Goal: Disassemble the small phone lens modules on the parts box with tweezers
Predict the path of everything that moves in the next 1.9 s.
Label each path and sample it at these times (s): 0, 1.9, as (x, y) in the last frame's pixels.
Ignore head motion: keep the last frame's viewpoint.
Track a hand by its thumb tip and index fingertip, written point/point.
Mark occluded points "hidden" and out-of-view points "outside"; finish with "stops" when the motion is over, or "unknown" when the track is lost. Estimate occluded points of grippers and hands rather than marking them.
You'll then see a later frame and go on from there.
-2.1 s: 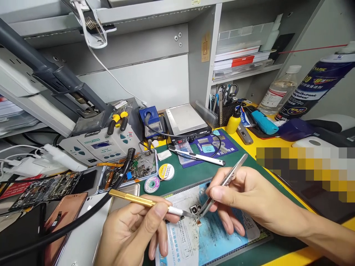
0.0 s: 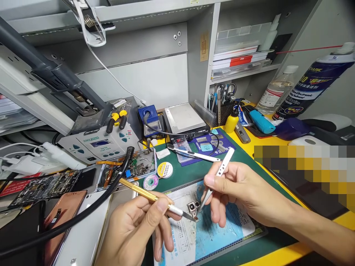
silver metal tweezers: (217, 177) (230, 171)
right hand: (205, 182)/(208, 198) (213, 169)/(211, 182)

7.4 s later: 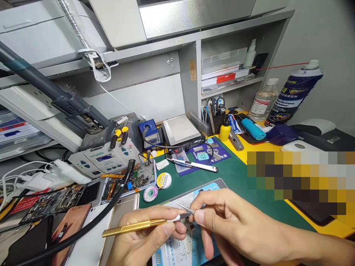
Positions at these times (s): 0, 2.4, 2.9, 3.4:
silver metal tweezers: (190, 211) (194, 188) (187, 200) (187, 199)
right hand: (189, 209)/(194, 231) (193, 194)/(193, 204) (186, 205)/(184, 214) (186, 204)/(182, 211)

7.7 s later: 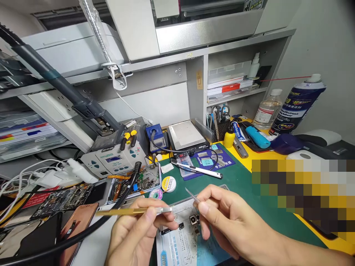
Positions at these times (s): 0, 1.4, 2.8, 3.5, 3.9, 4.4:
gold-handled craft knife: (136, 211) (186, 214) (176, 213) (155, 212) (136, 204) (135, 184)
silver metal tweezers: (195, 199) (216, 213) (214, 206) (213, 205) (222, 181) (221, 161)
left hand: (155, 205)/(165, 213) (191, 235)/(191, 245) (190, 225)/(190, 232) (186, 229)/(186, 233) (142, 196)/(165, 204) (148, 178)/(158, 184)
right hand: (196, 199)/(199, 213) (196, 229)/(218, 233) (195, 221)/(218, 225) (198, 216)/(212, 228) (218, 177)/(209, 184) (221, 167)/(212, 152)

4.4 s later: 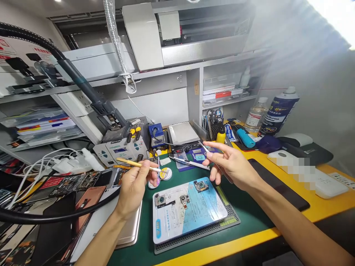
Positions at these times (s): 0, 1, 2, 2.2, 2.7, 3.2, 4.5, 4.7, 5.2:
gold-handled craft knife: (140, 165) (140, 179) (137, 179) (139, 182) (139, 186) (142, 190) (143, 196) (142, 198) (142, 203)
silver metal tweezers: (207, 151) (219, 154) (211, 160) (210, 162) (207, 165) (203, 173) (198, 174) stops
left hand: (150, 161)/(158, 167) (161, 183)/(161, 181) (159, 179)/(159, 180) (160, 180)/(162, 182) (160, 182)/(164, 184) (163, 189)/(169, 187) (166, 192)/(170, 187) stops
right hand: (206, 154)/(202, 146) (204, 153)/(202, 156) (195, 165)/(198, 166) (195, 169)/(196, 166) (197, 174)/(195, 169) (194, 180)/(193, 179) (193, 180)/(189, 177) (193, 179)/(189, 176) (192, 176)/(187, 175)

